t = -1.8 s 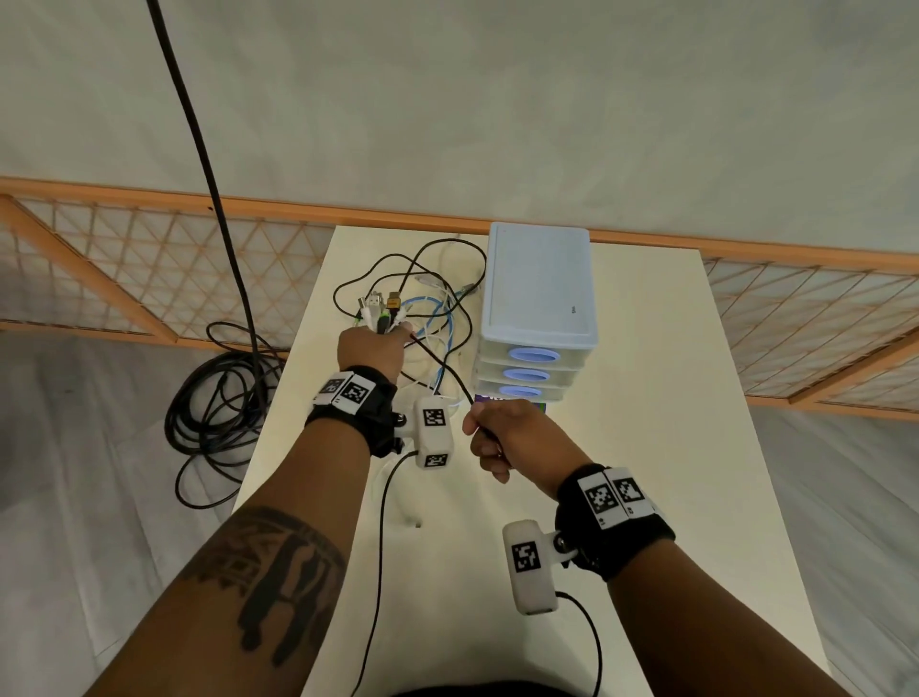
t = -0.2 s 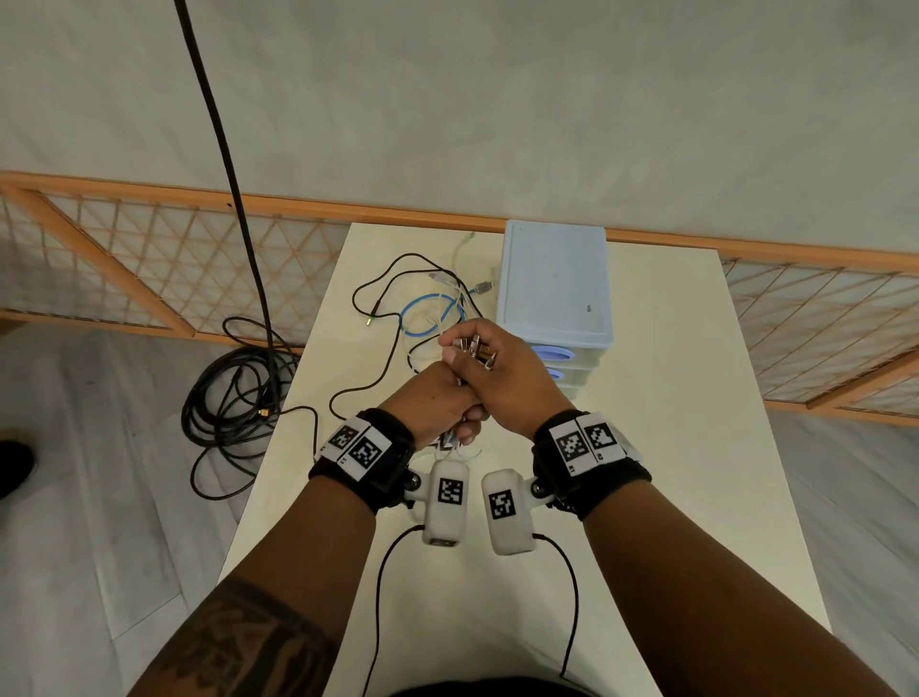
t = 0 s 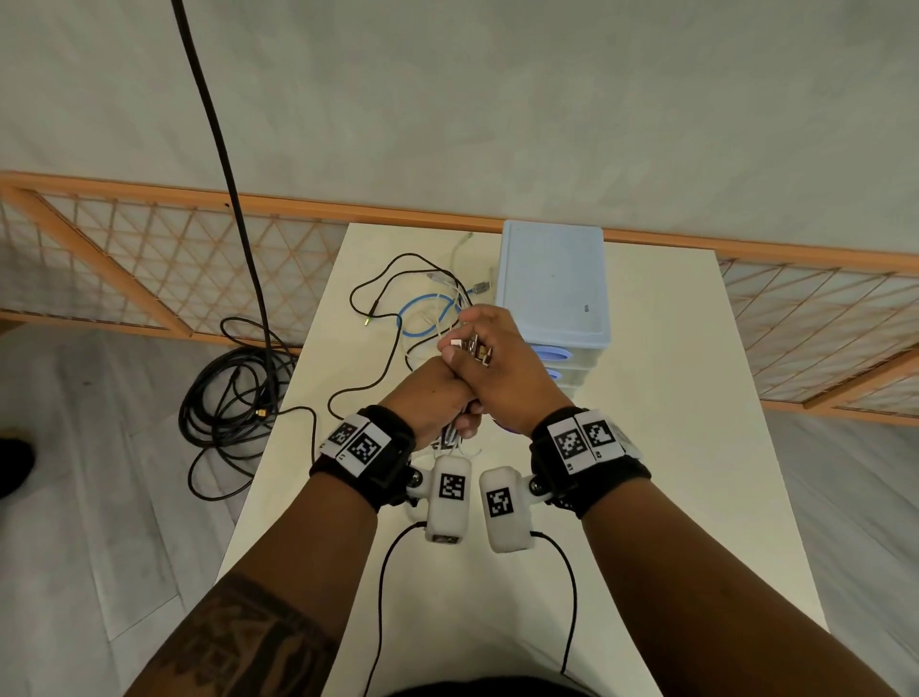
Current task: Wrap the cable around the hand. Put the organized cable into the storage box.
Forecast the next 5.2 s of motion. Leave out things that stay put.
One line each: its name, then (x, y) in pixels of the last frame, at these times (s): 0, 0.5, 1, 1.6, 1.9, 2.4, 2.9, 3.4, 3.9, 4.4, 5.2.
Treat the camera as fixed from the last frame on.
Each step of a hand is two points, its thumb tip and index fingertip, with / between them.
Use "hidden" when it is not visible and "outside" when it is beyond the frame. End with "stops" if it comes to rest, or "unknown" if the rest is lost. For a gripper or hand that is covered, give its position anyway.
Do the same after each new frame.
bundle of white, blue and black cables: (454, 352) (462, 321) (466, 326) (438, 340) (455, 358) (454, 360) (456, 335) (445, 337) (446, 392) (433, 356) (452, 353)
left hand: (469, 395)/(481, 397) (495, 297)/(472, 324) (522, 296)/(499, 323) (478, 275)/(447, 317) (495, 342)/(483, 349) (493, 350)/(477, 362) (499, 297)/(474, 319) (493, 294)/(457, 323) (490, 439)/(453, 436) (446, 327)/(446, 353) (476, 332)/(490, 349)
right hand: (448, 347)/(443, 342) (457, 362)/(459, 352) (442, 419)/(437, 398) (448, 426)/(449, 417) (497, 314)/(479, 276) (487, 335)/(463, 313) (470, 345)/(447, 344) (459, 420)/(476, 448) (458, 424)/(478, 387) (480, 353)/(474, 392) (463, 360)/(452, 378)

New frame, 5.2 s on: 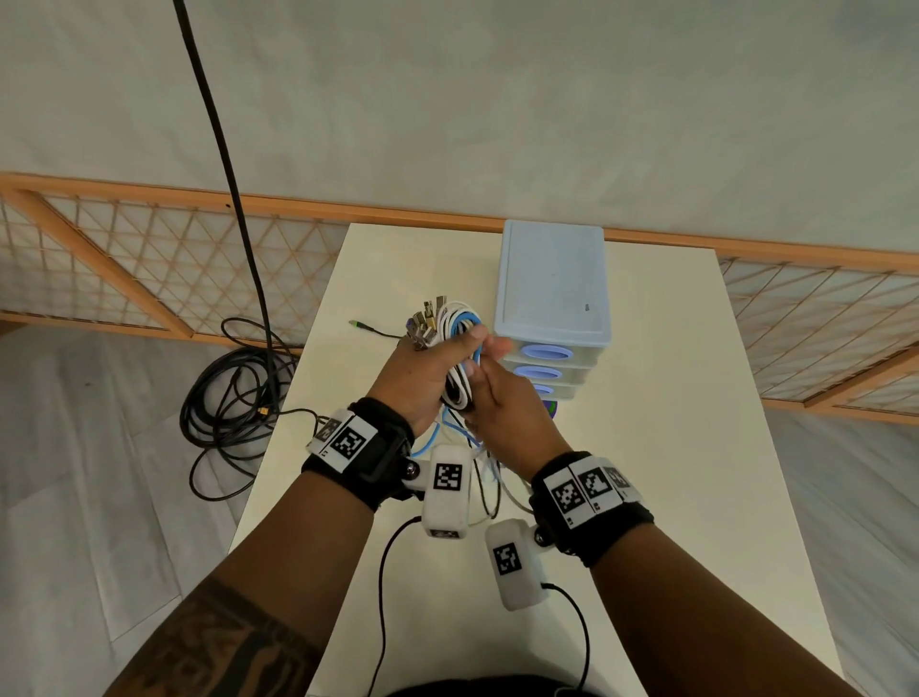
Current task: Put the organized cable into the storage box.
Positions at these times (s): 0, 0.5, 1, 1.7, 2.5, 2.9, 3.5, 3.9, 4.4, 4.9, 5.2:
bundle of white, blue and black cables: (454, 352) (424, 318) (420, 317) (415, 311) (435, 300) (441, 319) (441, 394) (422, 385) (421, 380) (412, 381) (426, 370)
left hand: (477, 331)/(492, 348) (438, 267)/(444, 290) (434, 260)/(440, 285) (428, 255)/(436, 279) (454, 263)/(452, 291) (484, 321)/(459, 316) (456, 403)/(438, 408) (439, 398)/(428, 408) (429, 394)/(421, 406) (414, 386)/(401, 404) (434, 381)/(427, 389)
right hand: (465, 359)/(454, 377) (452, 417)/(458, 438) (470, 424)/(468, 405) (507, 453)/(497, 438) (455, 345)/(435, 355) (435, 420)/(463, 449) (452, 422)/(441, 403) (476, 380)/(491, 389) (462, 382)/(463, 310) (468, 394)/(489, 291) (429, 386)/(436, 321)

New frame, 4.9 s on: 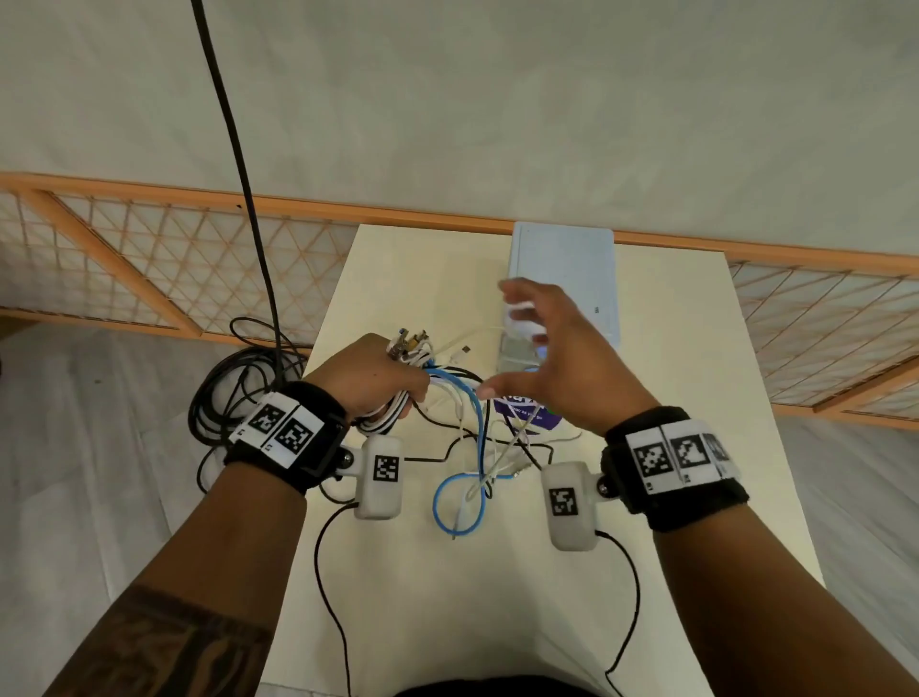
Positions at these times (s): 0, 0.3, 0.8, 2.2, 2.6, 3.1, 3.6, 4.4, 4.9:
bundle of white, blue and black cables: (422, 381) (437, 370) (448, 378) (439, 316) (422, 309) (455, 377) (442, 350) (465, 367) (454, 336)
left hand: (424, 386)/(412, 404) (445, 381)/(438, 389) (466, 387)/(476, 384) (463, 303)/(463, 313) (442, 312)/(432, 328) (489, 416)/(475, 399) (472, 336)/(464, 353) (499, 388)/(497, 370) (481, 339)/(485, 343)
right hand: (479, 394)/(500, 292) (440, 386)/(447, 322) (483, 354)/(472, 381) (448, 393)/(453, 402) (458, 437)/(480, 438) (468, 388)/(504, 349) (502, 327)/(501, 365) (488, 349)/(468, 382) (484, 353)/(463, 387)

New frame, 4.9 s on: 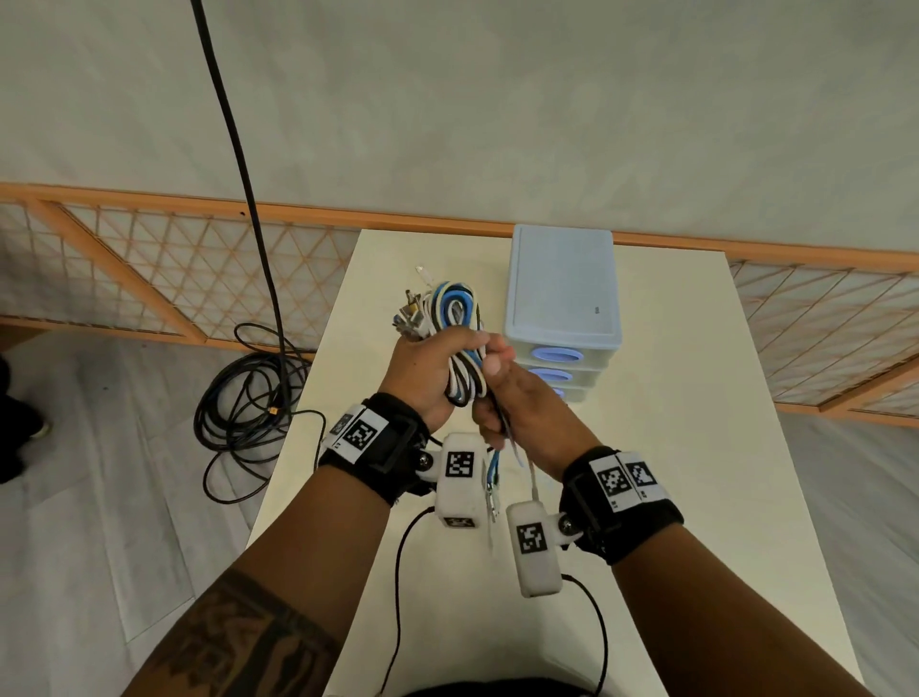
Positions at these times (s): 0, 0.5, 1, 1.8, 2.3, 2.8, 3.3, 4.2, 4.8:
bundle of white, blue and black cables: (455, 338) (439, 340) (423, 315) (458, 381) (454, 383) (479, 373) (481, 367) (468, 350) (463, 355)
left hand: (482, 340)/(486, 345) (473, 330)/(463, 340) (453, 310)/(446, 319) (491, 419)/(498, 392) (491, 386)/(486, 380) (508, 367)/(513, 350) (517, 363)/(516, 347) (499, 331)/(493, 327) (491, 339)/(497, 335)
right hand: (485, 354)/(465, 388) (453, 431)/(463, 433) (464, 403)/(491, 423) (479, 381)/(497, 407) (493, 334)/(488, 359) (545, 318)/(496, 311) (520, 336)/(500, 304) (494, 323)/(503, 284) (491, 342)/(452, 361)

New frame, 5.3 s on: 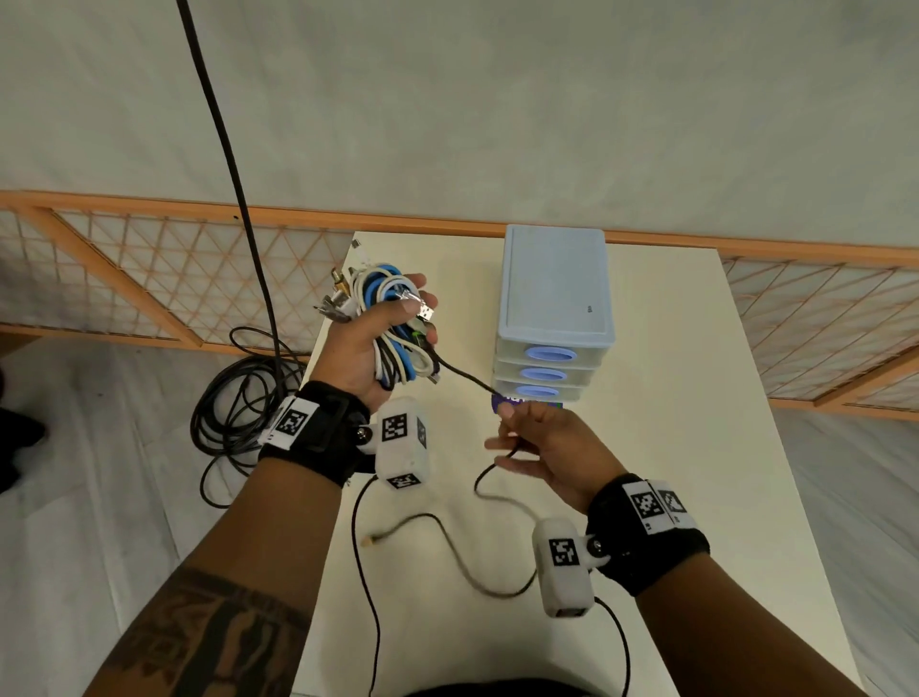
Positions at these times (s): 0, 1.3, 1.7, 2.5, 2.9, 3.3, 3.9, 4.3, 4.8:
bundle of white, blue and black cables: (391, 322) (450, 382) (460, 389) (445, 380) (453, 369) (425, 336) (420, 365) (439, 383) (432, 389)
left hand: (415, 307)/(424, 285) (487, 359)/(485, 368) (486, 371)/(495, 375) (473, 359)/(480, 355) (477, 355)/(482, 349) (452, 321)/(448, 302) (439, 347)/(438, 327) (465, 368)/(479, 354) (456, 373)/(454, 372)
right hand: (500, 411)/(505, 428) (477, 380)/(479, 368) (472, 388)/(503, 351) (477, 394)/(459, 353) (478, 378)/(478, 322) (505, 402)/(510, 444) (488, 390)/(497, 396) (480, 386)/(475, 406) (465, 394)/(454, 389)

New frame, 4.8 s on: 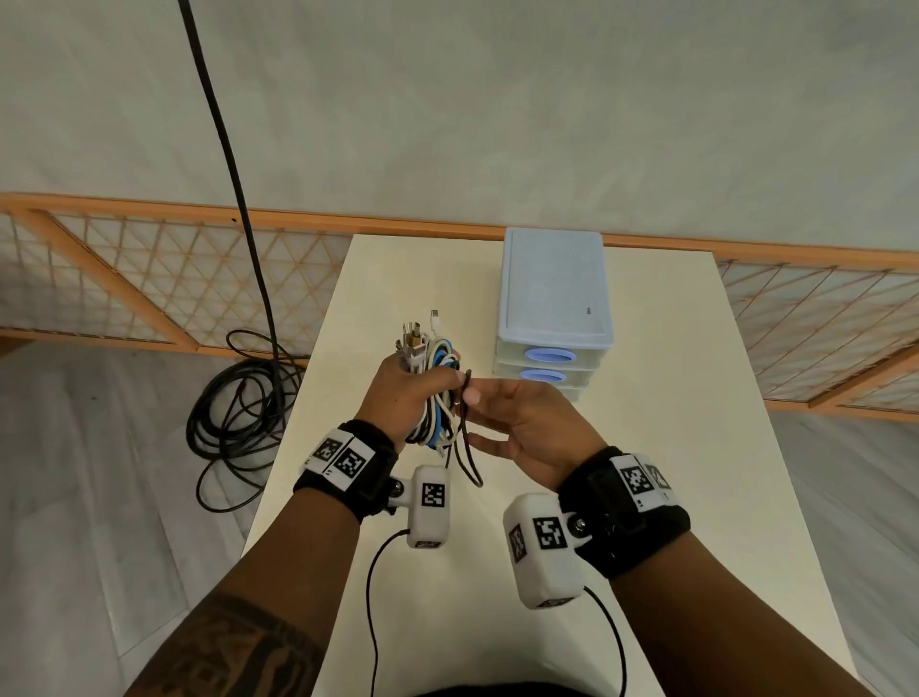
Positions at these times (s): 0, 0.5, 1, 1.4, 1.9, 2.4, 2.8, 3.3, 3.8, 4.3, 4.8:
bundle of white, blue and black cables: (434, 389) (451, 403) (448, 383) (435, 355) (444, 398) (443, 401) (462, 404) (467, 391) (446, 387) (445, 389) (479, 405)
left hand: (458, 374)/(455, 373) (483, 390)/(480, 383) (480, 385)/(486, 358) (461, 346)/(463, 331) (475, 407)/(491, 386) (468, 400)/(470, 398) (492, 404)/(496, 391) (502, 390)/(502, 370) (474, 381)/(476, 359) (472, 384)/(475, 365) (508, 407)/(510, 395)
right hand: (467, 395)/(456, 390) (483, 392)/(486, 359) (472, 365)/(482, 371) (493, 372)/(466, 416) (497, 404)/(484, 420) (492, 403)/(480, 394) (497, 392)/(502, 382) (485, 366)/(472, 399) (476, 403)/(475, 443) (521, 406)/(510, 409) (516, 382)/(519, 388)

